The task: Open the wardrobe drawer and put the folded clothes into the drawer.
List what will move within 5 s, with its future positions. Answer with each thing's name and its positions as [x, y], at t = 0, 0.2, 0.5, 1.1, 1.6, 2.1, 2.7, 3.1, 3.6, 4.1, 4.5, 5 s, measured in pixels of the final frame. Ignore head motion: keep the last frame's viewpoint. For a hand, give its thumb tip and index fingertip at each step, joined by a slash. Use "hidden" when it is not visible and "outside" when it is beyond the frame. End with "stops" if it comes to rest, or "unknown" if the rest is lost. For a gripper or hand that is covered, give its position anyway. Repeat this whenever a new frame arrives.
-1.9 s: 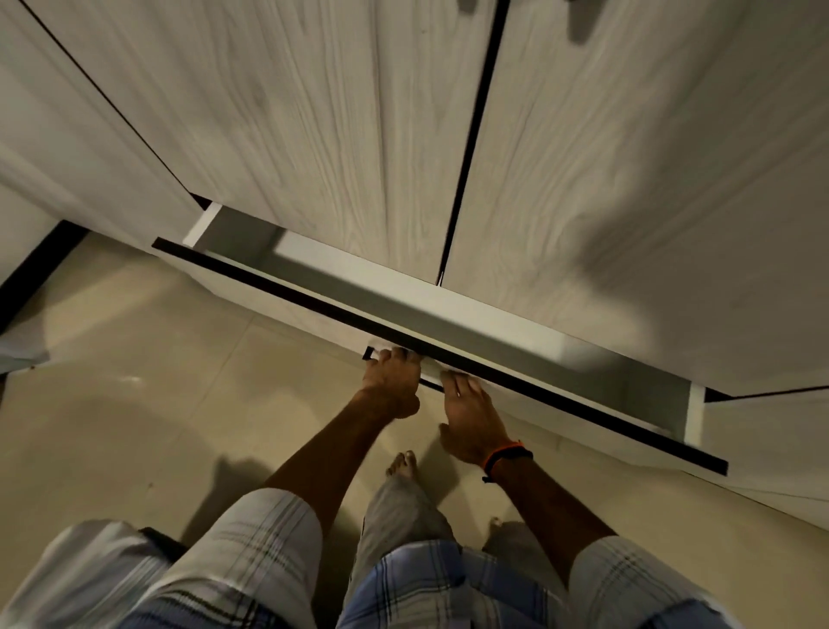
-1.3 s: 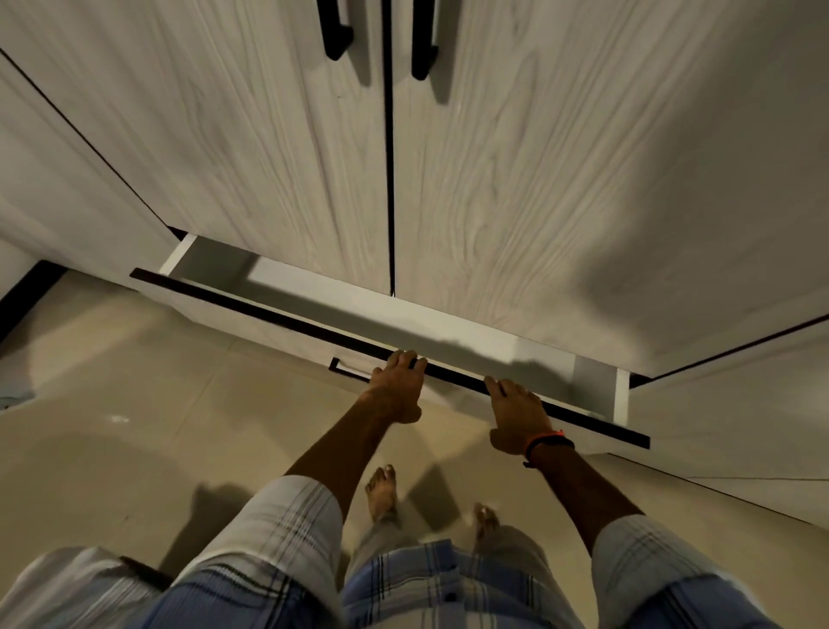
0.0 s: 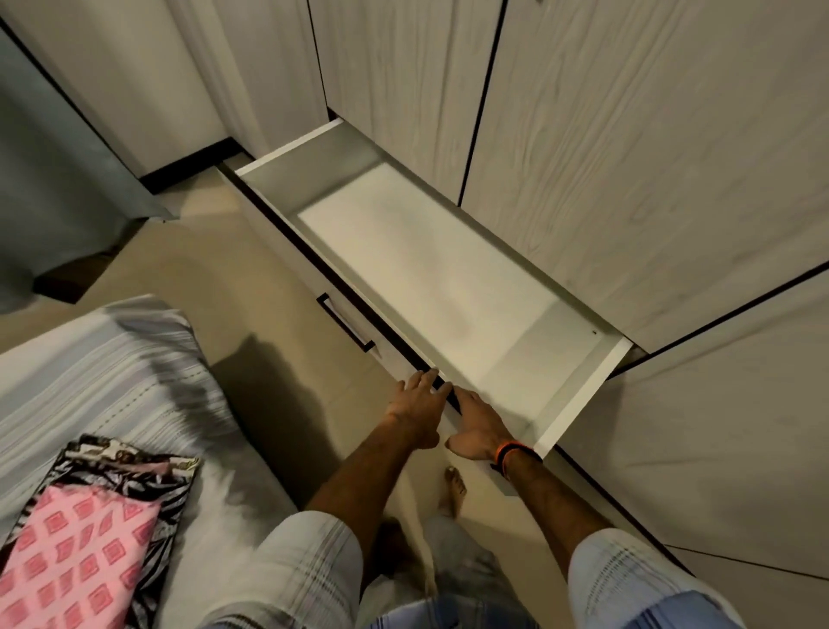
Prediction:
wide white wardrobe drawer: [408, 292] [406, 299] [407, 303] [413, 312] [414, 313] [401, 300] stops
left hand: [428, 434]/[446, 378] [425, 457]/[441, 400] [407, 489]/[418, 432] [401, 547]/[401, 480] [407, 543]/[395, 480] [314, 580]/[270, 569] outside outside outside outside outside outside
right hand: [450, 443]/[449, 386] [459, 468]/[454, 417] [450, 506]/[428, 455] [424, 559]/[404, 499] [426, 552]/[404, 498] [349, 537]/[328, 507] outside/[117, 613] outside outside outside outside outside

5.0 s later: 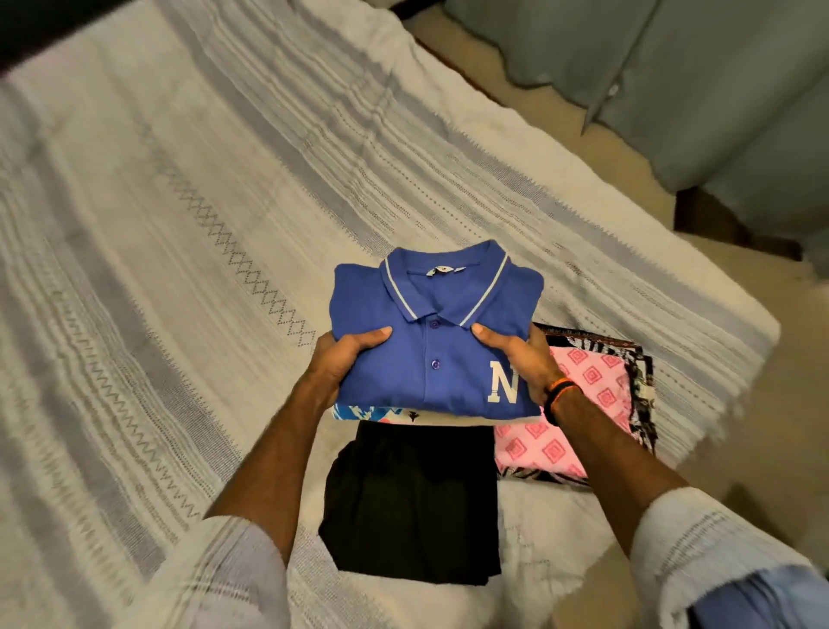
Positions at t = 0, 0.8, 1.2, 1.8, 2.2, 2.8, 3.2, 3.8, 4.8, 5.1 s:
folded shirt stack with blue NY polo on top: [435, 340] outside outside outside outside outside outside outside outside outside
left hand: [389, 331]/[373, 324] outside outside outside outside outside outside outside outside outside
right hand: [472, 327]/[487, 313] outside outside outside outside outside outside outside outside outside

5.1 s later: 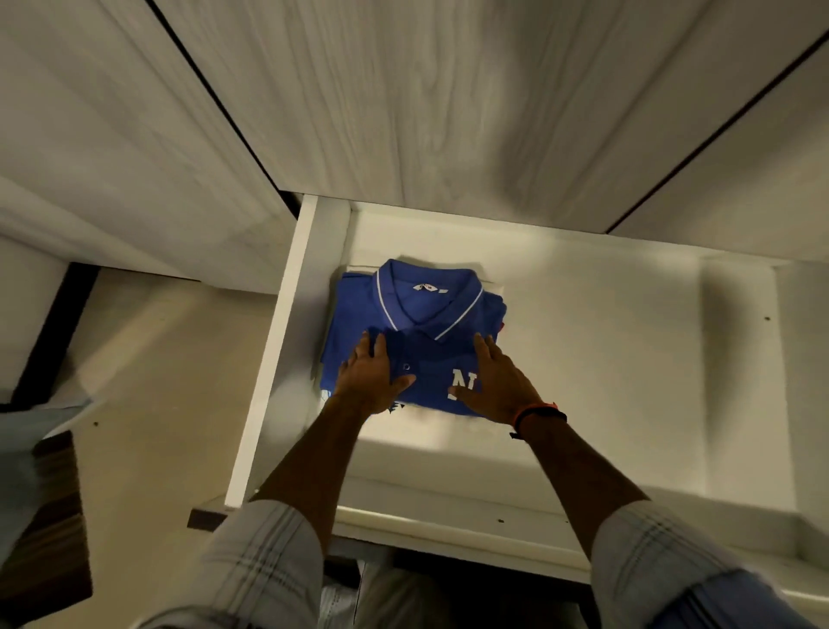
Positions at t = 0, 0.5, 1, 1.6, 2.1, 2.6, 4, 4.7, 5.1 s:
folded cloth stack with pink patterned top: outside outside outside outside outside outside outside outside [701, 565]
left hand: [413, 375]/[380, 330] [519, 483]/[450, 453] [584, 622]/[502, 597] outside outside outside outside outside outside
right hand: [447, 387]/[477, 331] [567, 494]/[559, 413] [629, 615]/[593, 520] outside outside outside outside outside outside/[802, 505]

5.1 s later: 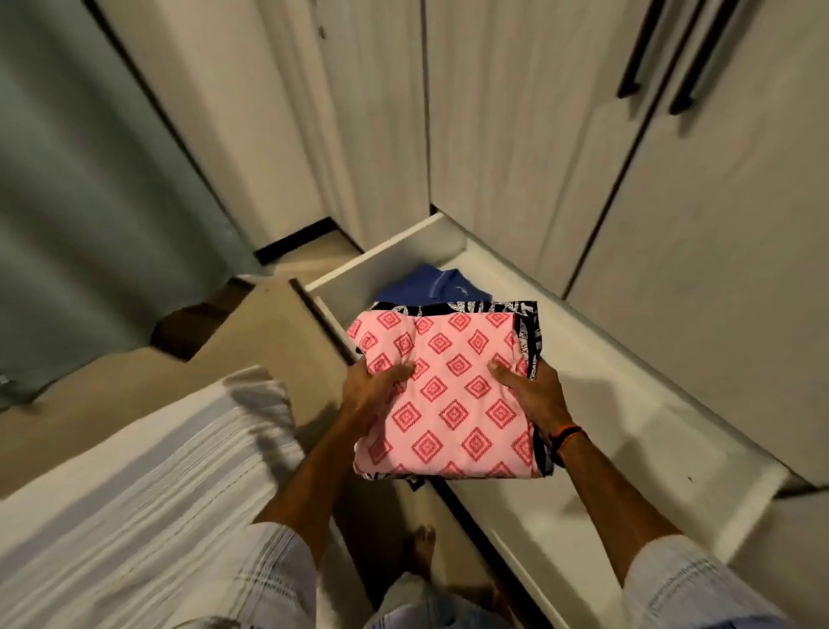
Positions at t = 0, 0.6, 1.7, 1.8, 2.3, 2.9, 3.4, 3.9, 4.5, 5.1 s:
folded cloth stack with pink patterned top: [448, 390] [557, 440] [579, 482] [574, 484] [579, 484] [581, 484] [565, 475] stops
left hand: [414, 368]/[400, 361] [540, 402]/[538, 393] [579, 455]/[556, 444] [568, 462]/[547, 440] [581, 488]/[587, 451] [579, 489]/[591, 450] [573, 504]/[569, 458] [501, 539]/[459, 501] outside outside
right hand: [487, 365]/[496, 359] [610, 448]/[619, 445] [630, 501]/[641, 518] [620, 506]/[660, 527] [590, 491]/[639, 492] [587, 490]/[636, 491] [599, 510]/[633, 497] [555, 532]/[558, 486] outside outside

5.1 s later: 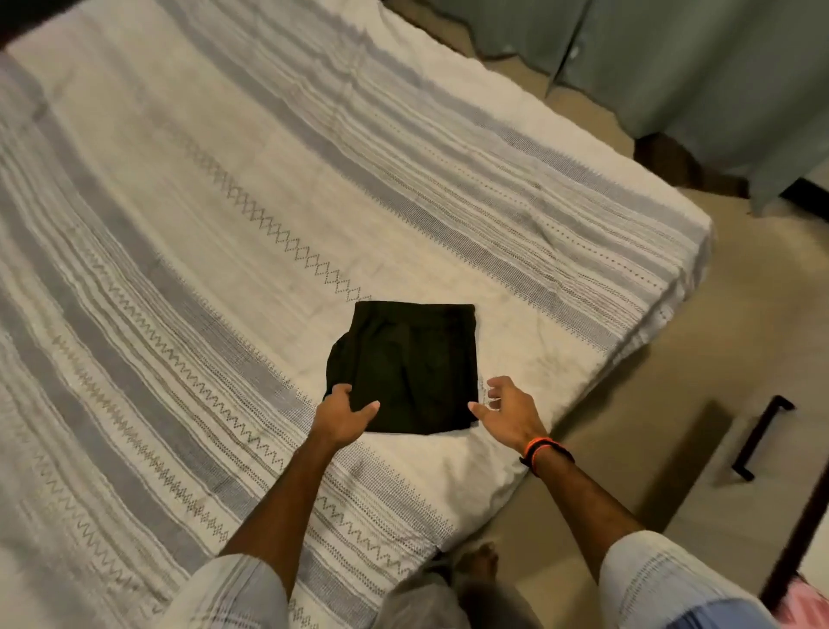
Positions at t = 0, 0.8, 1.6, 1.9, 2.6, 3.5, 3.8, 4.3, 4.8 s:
folded black shorts: [408, 367] [410, 363] [429, 369] [496, 379] outside outside outside outside outside
left hand: [377, 403]/[347, 389] [381, 360]/[347, 358] [381, 360]/[382, 344] [444, 360]/[446, 337] [802, 492]/[823, 449] outside outside outside [826, 549]/outside
right hand: [470, 404]/[489, 386] [439, 357]/[470, 357] [465, 352]/[473, 340] [541, 368]/[548, 355] outside outside outside outside outside

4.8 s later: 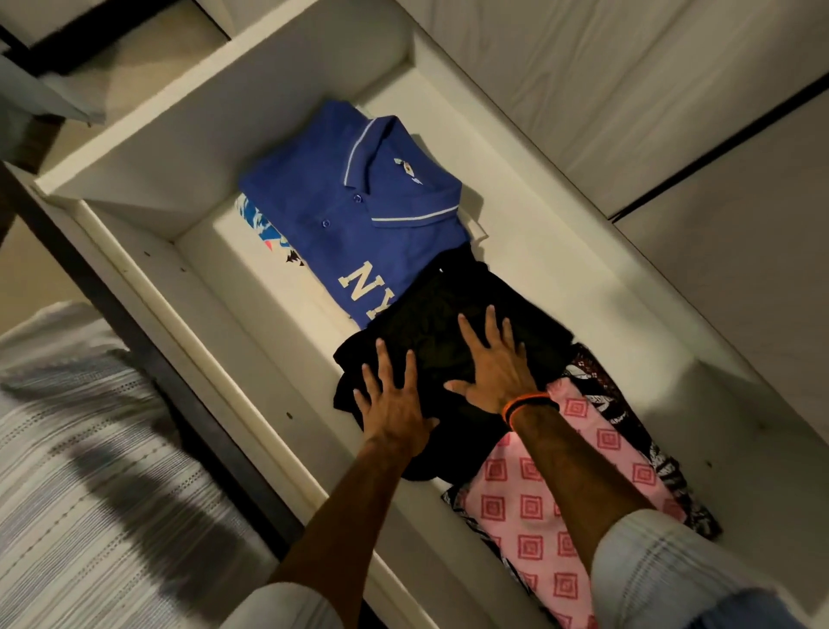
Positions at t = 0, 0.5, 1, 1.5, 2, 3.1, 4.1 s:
wide white wardrobe drawer: [447, 337] [447, 337] [447, 337] [447, 337] [447, 337] [462, 347] [495, 308]
left hand: [439, 418]/[410, 347] [427, 419]/[412, 349] [408, 440]/[398, 363] [385, 536]/[380, 447] [337, 528]/[354, 446] [203, 587]/[263, 495] [311, 482]/[375, 398]
right hand: [448, 384]/[462, 314] [456, 394]/[469, 325] [438, 436]/[478, 367] [425, 556]/[475, 486] [383, 586]/[446, 537] outside/[352, 615] [374, 573]/[465, 497]

